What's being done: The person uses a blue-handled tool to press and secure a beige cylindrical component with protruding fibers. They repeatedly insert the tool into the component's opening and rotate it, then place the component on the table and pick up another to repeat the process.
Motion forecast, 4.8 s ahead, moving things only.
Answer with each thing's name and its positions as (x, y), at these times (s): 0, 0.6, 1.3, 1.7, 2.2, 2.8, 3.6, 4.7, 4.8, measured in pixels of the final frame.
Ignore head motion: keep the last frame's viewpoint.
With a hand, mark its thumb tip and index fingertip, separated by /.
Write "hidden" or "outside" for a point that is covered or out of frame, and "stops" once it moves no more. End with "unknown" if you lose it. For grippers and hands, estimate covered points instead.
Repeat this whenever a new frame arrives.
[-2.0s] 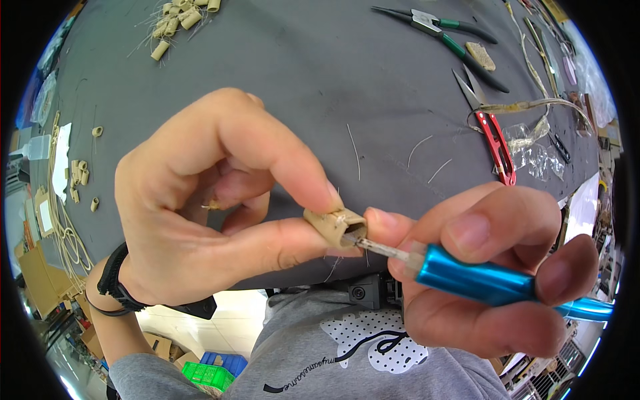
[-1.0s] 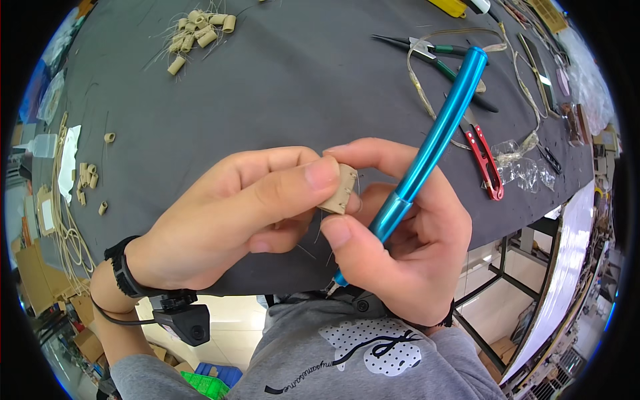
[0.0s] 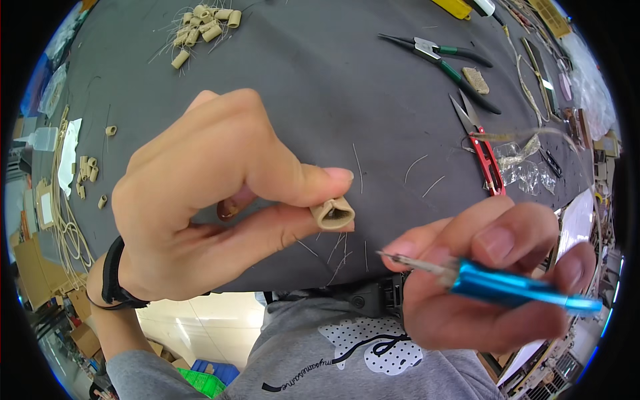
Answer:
blue-handled heated pen tool: (495, 286) (468, 279) (463, 274) (463, 273) (450, 276) (453, 274) (458, 277) (427, 259) (429, 261)
beige stitched tube: (332, 212) (344, 218) (346, 219) (345, 219) (335, 219) (339, 218) (341, 219) (338, 202) (341, 202)
left hand: (307, 221)/(312, 187) (309, 229)/(322, 192) (320, 236)/(322, 193) (319, 237)/(321, 194) (308, 232)/(311, 197) (332, 247)/(313, 197) (318, 233)/(316, 194) (304, 221)/(313, 183) (305, 220)/(314, 182)
right hand: (548, 327)/(569, 195) (521, 360)/(576, 251) (522, 355)/(586, 245) (531, 342)/(578, 211) (515, 341)/(552, 194) (483, 305)/(517, 208) (503, 294)/(524, 218) (452, 332)/(491, 235) (452, 328)/(491, 233)

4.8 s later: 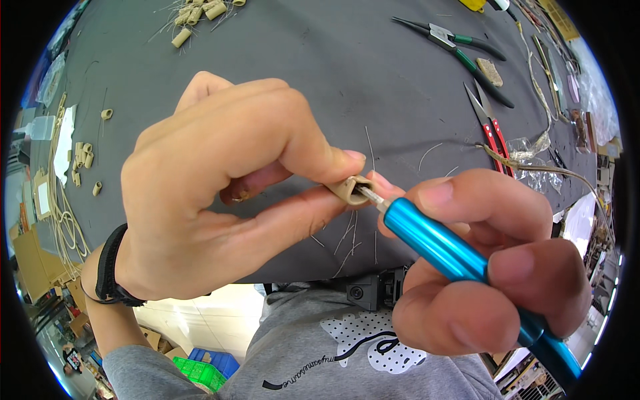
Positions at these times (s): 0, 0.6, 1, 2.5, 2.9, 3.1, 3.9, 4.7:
blue-handled heated pen tool: (460, 260) (453, 254) (461, 265) (456, 265) (569, 256) (541, 218) (542, 191) (533, 177)
beige stitched tube: (352, 189) (347, 187) (347, 190) (333, 192) (350, 170) (308, 140) hidden hidden
left hand: (311, 208)/(322, 165) (307, 206)/(321, 166) (302, 206)/(320, 168) (299, 195)/(298, 180) (317, 193)/(333, 153) (266, 171)/(277, 128) (149, 40)/(150, 29) (180, 28)/(170, 38)
right hand: (482, 338)/(527, 231) (463, 318)/(521, 229) (502, 304)/(514, 267) (503, 254)/(461, 214) (600, 262)/(582, 234) (577, 208)/(552, 194) (549, 171)/(525, 173) (515, 159)/(512, 157)

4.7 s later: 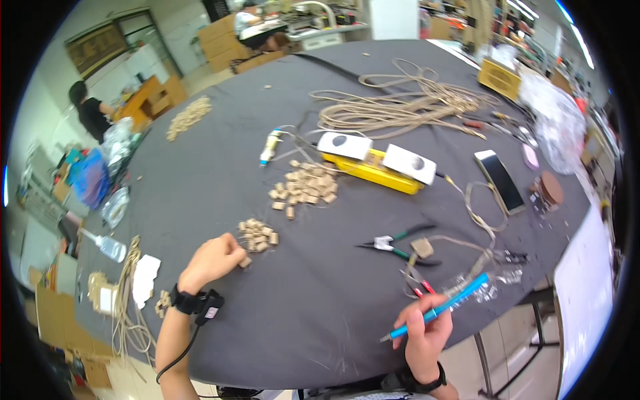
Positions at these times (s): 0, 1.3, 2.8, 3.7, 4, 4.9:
blue-handled heated pen tool: (437, 310) (506, 208) (460, 281) (401, 332) (415, 347) (399, 327)
beige stitched tube with loose threads: hidden hidden (425, 280) (394, 328) (380, 347) (360, 336)
left hand: (237, 250)/(230, 252) (247, 246)/(245, 255) (427, 283)/(419, 287) (382, 329)/(380, 330) (367, 342)/(381, 341) (350, 329)/(368, 337)
right hand: (416, 309)/(422, 305) (501, 211)/(501, 192) (453, 295)/(454, 262) (370, 337)/(385, 318) (375, 361)/(390, 330) (354, 350)/(369, 321)

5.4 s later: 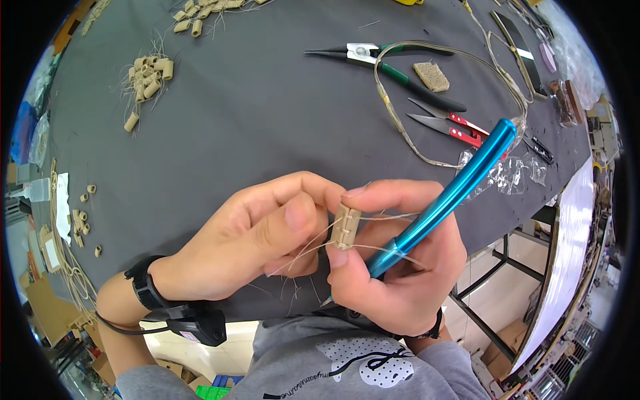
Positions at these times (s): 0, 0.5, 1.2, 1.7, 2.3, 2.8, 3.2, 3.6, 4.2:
blue-handled heated pen tool: (432, 216) (414, 222) (468, 260) (454, 271) (453, 271) (454, 270) (455, 270) (470, 258) (452, 257)
beige stitched tube with loose threads: (346, 226) (337, 235) (342, 228) (344, 233) (342, 232) (342, 231) (343, 231) (346, 237) (345, 236)
left hand: (298, 194)/(349, 208) (309, 222)/(355, 233) (321, 206)/(337, 245) (328, 221)/(330, 244) (333, 214)/(332, 242) (332, 223)/(328, 241) (329, 217)/(327, 242) (332, 230)/(336, 245) (331, 225)/(333, 240)
right hand: (336, 255)/(360, 194) (321, 265)/(361, 186) (513, 252)/(535, 180) (507, 271)/(539, 197) (509, 276)/(542, 200) (507, 280)/(541, 200) (512, 277)/(545, 202) (520, 265)/(545, 202) (509, 292)/(548, 208)

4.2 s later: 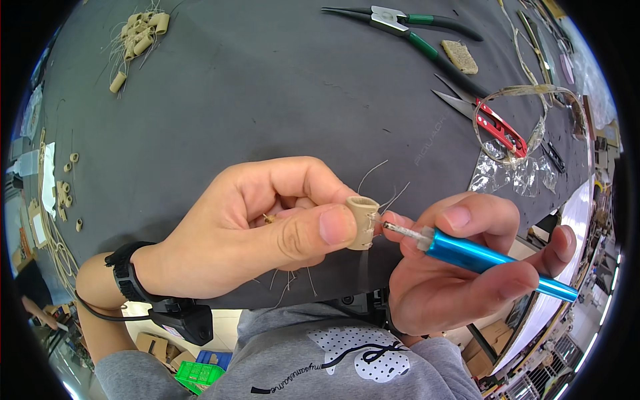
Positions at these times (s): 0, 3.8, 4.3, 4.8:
beige stitched tube with loose threads: (361, 223) (356, 210) stops
left hand: (348, 208)/(341, 225) (340, 187)/(367, 210) (344, 186)/(364, 211) (346, 182)/(360, 214)

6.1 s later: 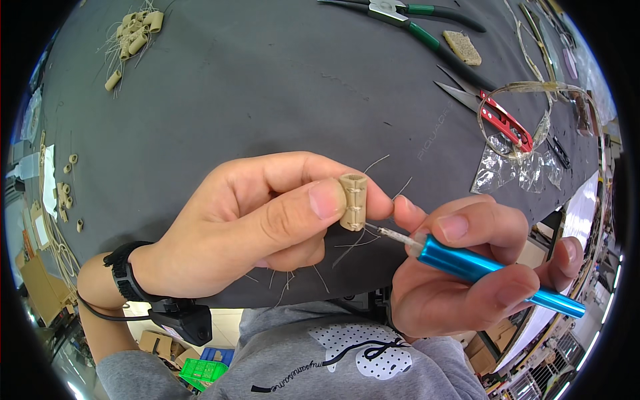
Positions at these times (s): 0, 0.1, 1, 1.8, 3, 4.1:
blue-handled heated pen tool: (478, 270) (478, 270) (485, 270) (468, 212) (491, 254) (480, 250)
beige stitched tube with loose threads: (353, 202) (353, 202) (350, 196) (341, 182) (352, 173) (350, 172)
left hand: (336, 171)/(363, 208) (336, 172)/(363, 209) (335, 167)/(361, 204) (326, 159)/(345, 191) (328, 142)/(364, 185) (328, 142)/(364, 187)
right hand: (531, 311)/(580, 232) (531, 309)/(580, 234) (531, 285)/(571, 208) (376, 233)/(396, 210) (548, 300)/(557, 223) (541, 301)/(553, 218)

